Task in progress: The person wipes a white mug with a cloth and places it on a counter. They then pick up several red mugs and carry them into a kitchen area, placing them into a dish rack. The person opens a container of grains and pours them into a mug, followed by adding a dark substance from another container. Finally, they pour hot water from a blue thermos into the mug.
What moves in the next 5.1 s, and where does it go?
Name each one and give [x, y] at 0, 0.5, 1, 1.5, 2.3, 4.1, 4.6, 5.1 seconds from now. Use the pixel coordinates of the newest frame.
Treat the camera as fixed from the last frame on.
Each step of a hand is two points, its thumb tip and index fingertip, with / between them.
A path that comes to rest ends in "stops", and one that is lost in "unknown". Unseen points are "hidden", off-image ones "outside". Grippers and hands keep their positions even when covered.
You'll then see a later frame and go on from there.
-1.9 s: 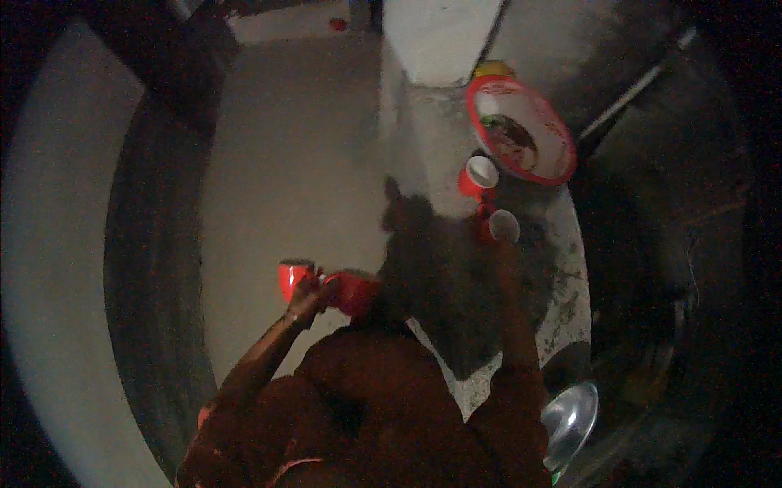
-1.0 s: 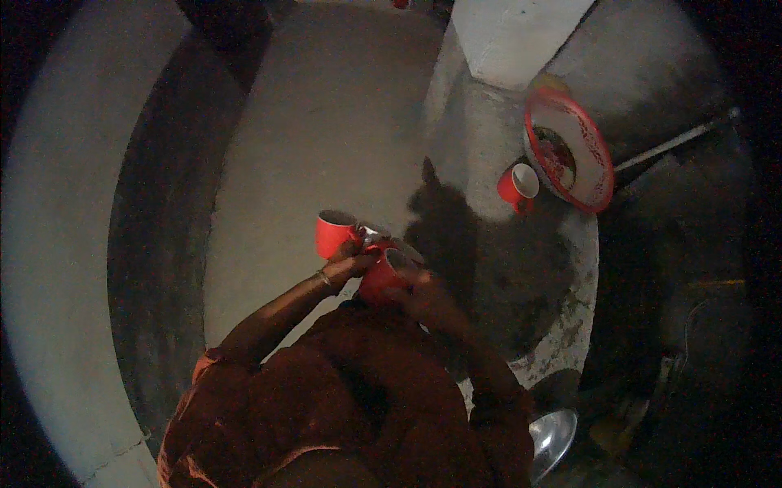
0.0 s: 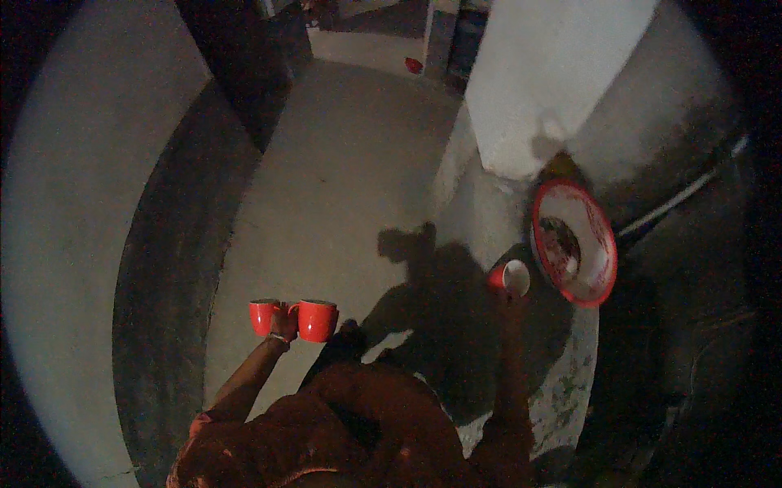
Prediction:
red mug: [264, 317] [274, 323] [273, 302] [276, 245] [260, 123] [302, 56] [285, 42] [263, 42]
red mug: [318, 321] [318, 324] [309, 295] [306, 239] [278, 128] [317, 55] [299, 39] [275, 37]
red mug: [508, 279] [441, 248] [441, 178] [392, 113] hidden [350, 52] hidden hidden
left hand: [296, 309]/[297, 310] [312, 312]/[311, 315] [317, 275]/[317, 281] [316, 221]/[315, 227] [277, 114]/[276, 119] [313, 55]/[311, 56] [294, 39]/[293, 40] [272, 39]/[269, 39]
right hand: [501, 291]/[503, 291] [468, 259]/[457, 252] [448, 203]/[452, 193] [407, 127]/[403, 134] [370, 97]/[375, 106] [351, 60]/[356, 63] [331, 50]/[336, 52] [308, 43]/[312, 44]

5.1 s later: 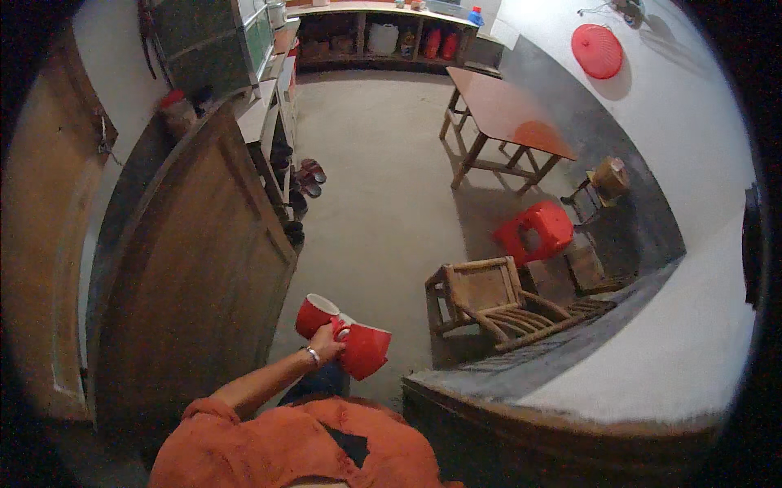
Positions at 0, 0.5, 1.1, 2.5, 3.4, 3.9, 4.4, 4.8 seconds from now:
red mug: [316, 316] [341, 198] [331, 109] [386, 33] [415, 14] [415, 10] [419, 9] [423, 9]
red mug: [364, 350] [384, 225] [367, 118] [403, 39] [429, 18] [430, 14] [434, 11] [439, 11]
red mug: hidden hidden [437, 199] [423, 42] [441, 25] [443, 11] outside [429, 3]
red mug: hidden hidden hidden [405, 41] [431, 19] [430, 14] stops
white mug with red pattern: hidden hidden [352, 112] [398, 37] [424, 16] [423, 12] stops
left hand: [342, 345]/[348, 330] [367, 223]/[368, 216] [354, 121]/[350, 117] [400, 39]/[397, 38] [425, 18]/[424, 17] [426, 13]/[423, 13] [430, 11]/[426, 12] [433, 11]/[429, 12]
right hand: [424, 414]/[430, 419] [411, 268]/[416, 274] [428, 199]/[435, 204] [424, 42]/[423, 46] [442, 25]/[441, 28] [444, 12]/[443, 13] [440, 0]/outside [430, 5]/[430, 6]

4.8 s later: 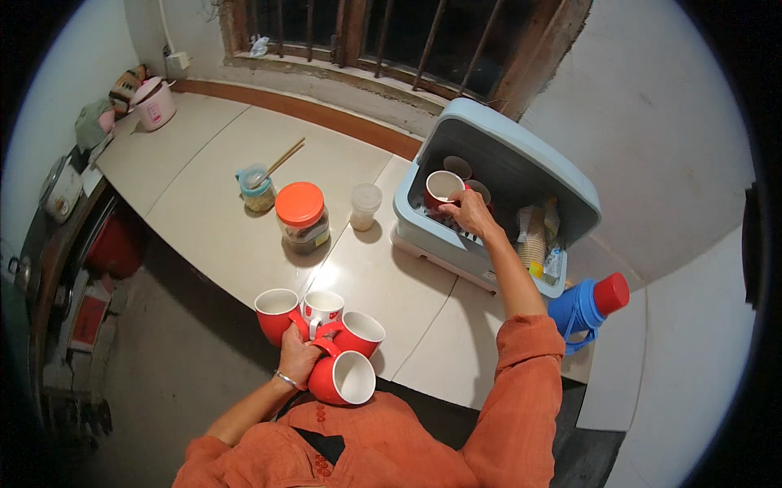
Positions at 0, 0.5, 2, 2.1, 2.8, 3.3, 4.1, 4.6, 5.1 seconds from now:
red mug: [279, 315] [284, 331] [304, 339] [303, 336] [355, 313] [385, 285] [349, 318] [343, 329] [356, 323]
red mug: [342, 378] [366, 370] [474, 220] [470, 222] [488, 227] stops
red mug: [444, 192] [430, 203] [441, 202] stops
red mug: [359, 333] [369, 325] [388, 342] [390, 340] [433, 355] [485, 334] [508, 181] [503, 189] [497, 186]
white mug with red pattern: [323, 310] [325, 312] [347, 322] [347, 319] [404, 314] [450, 287] [403, 327] [398, 338] [410, 334]
left hand: [335, 335]/[324, 318] [339, 338]/[328, 318] [354, 337]/[350, 334] [354, 336]/[350, 331] [384, 333]/[388, 339] [414, 314]/[424, 321] [379, 337]/[381, 345] [372, 349]/[375, 355] [384, 344]/[386, 351]
right hand: [441, 209]/[446, 206] [439, 213]/[441, 196] [470, 236]/[476, 228] [468, 237]/[474, 231] [421, 342]/[410, 325] [472, 315]/[463, 304] [518, 182]/[521, 178] [499, 182]/[507, 186] [494, 181]/[499, 181]

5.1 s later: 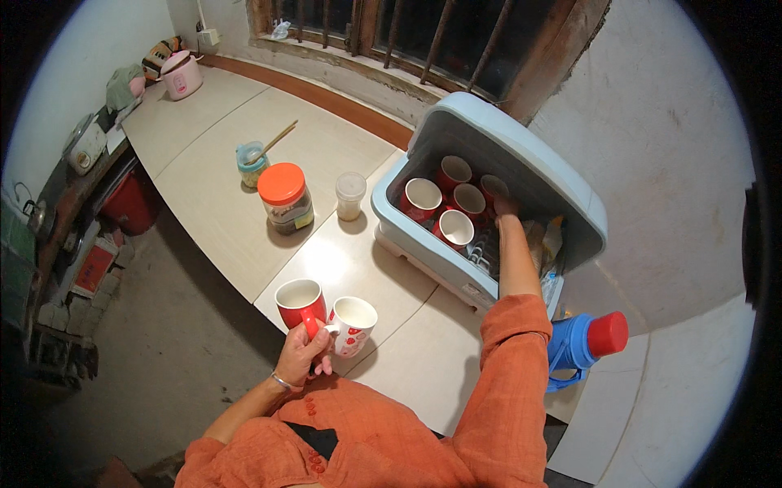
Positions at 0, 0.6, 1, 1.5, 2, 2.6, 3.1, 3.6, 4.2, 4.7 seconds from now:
red mug: [301, 304] [308, 293] [300, 285] [320, 298] [330, 306] [331, 311] [348, 315] [355, 316] [332, 314] [330, 316]
red mug: [453, 229] [453, 229] [453, 229] [453, 229] [453, 229] [453, 229] [453, 229] [453, 229] [453, 229] [433, 223]
white mug with red pattern: [352, 325] [362, 316] [465, 252] [482, 241] [477, 227] [471, 246] [461, 244] [453, 243] stops
left hand: [322, 329]/[327, 337] [314, 311]/[334, 331] [308, 304]/[330, 315] [327, 325]/[341, 341] [334, 332]/[346, 347] [335, 338]/[346, 352] [347, 342]/[357, 354] [352, 341]/[361, 354] [335, 341]/[347, 354] [334, 342]/[346, 354]
right hand: [491, 186]/[498, 187] [380, 349]/[373, 325] [463, 282]/[467, 277] [497, 252]/[494, 251] [488, 244]/[482, 232] [476, 268]/[476, 257] [469, 263]/[463, 256] [464, 264]/[456, 258] [435, 179]/[442, 174] [415, 197]/[433, 186]

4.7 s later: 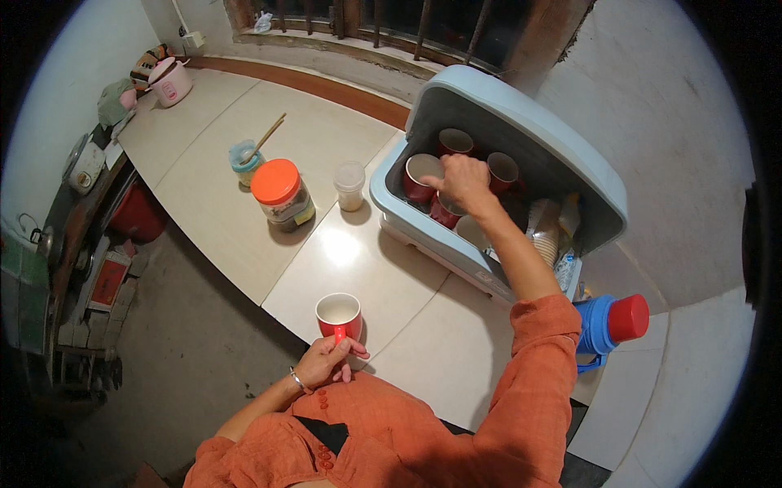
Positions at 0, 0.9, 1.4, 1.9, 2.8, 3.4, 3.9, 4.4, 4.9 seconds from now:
red mug: [338, 317] [341, 319] [342, 320] [352, 312] [339, 308] [321, 307] stops
red mug: [447, 210] [428, 203] stops
white mug with red pattern: [472, 232] [472, 232] [472, 232] [476, 226] [470, 213] stops
small clear grain container: [349, 187] [349, 187] [349, 187] [349, 187] [349, 187] [333, 239] [340, 344] [359, 309] [360, 302]
small translucent lid: [349, 174] [349, 174] [349, 174] [349, 174] [349, 174] [333, 225] [320, 343] [258, 324] [258, 326]
right hand: [428, 179]/[447, 166] [429, 185]/[422, 166] [442, 177]/[443, 176] [481, 215]/[483, 208] [342, 222]/[376, 189] [328, 256]/[340, 220] [357, 371]/[332, 320] [379, 324]/[367, 286] [385, 314]/[364, 277]

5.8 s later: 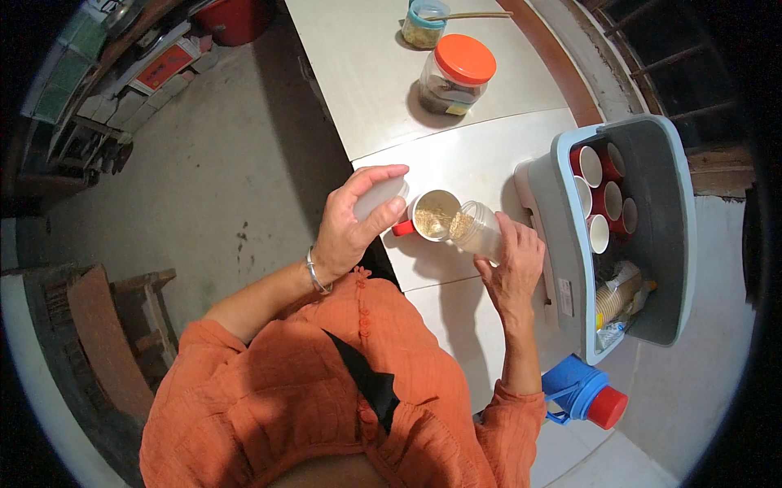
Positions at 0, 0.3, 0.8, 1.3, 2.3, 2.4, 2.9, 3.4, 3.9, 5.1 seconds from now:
small clear grain container: [480, 232] [482, 230] [484, 232] [496, 258] [501, 221] [493, 213] [382, 112] [369, 72] stops
small translucent lid: [381, 199] [381, 196] [387, 195] [399, 194] [422, 160] stops
large clear jar of dark tea leaves: [451, 84] [451, 84] [451, 84] [451, 84] [451, 84] [451, 84] [451, 84] [448, 82] [423, 130] [370, 197]
orange jar lid: [466, 60] [466, 60] [466, 60] [466, 60] [466, 60] [466, 60] [466, 60] [463, 58] [493, 124] [475, 152]
left hand: [400, 203]/[403, 173] [400, 202]/[403, 172] [407, 200]/[410, 173] [418, 201]/[418, 168] [430, 181]/[432, 133] [434, 201]/[438, 134] [392, 141]/[374, 92] [384, 94]/[347, 56] [409, 203]/[360, 93] [277, 171]/[359, 127]
right hand: [480, 257]/[499, 214] [481, 256]/[501, 213] [478, 256]/[501, 216] [463, 262]/[502, 225] [461, 233]/[503, 197] [451, 225]/[494, 186] [436, 146]/[493, 95] [435, 80]/[488, 46] [468, 139]/[500, 112] [475, 176]/[483, 159]

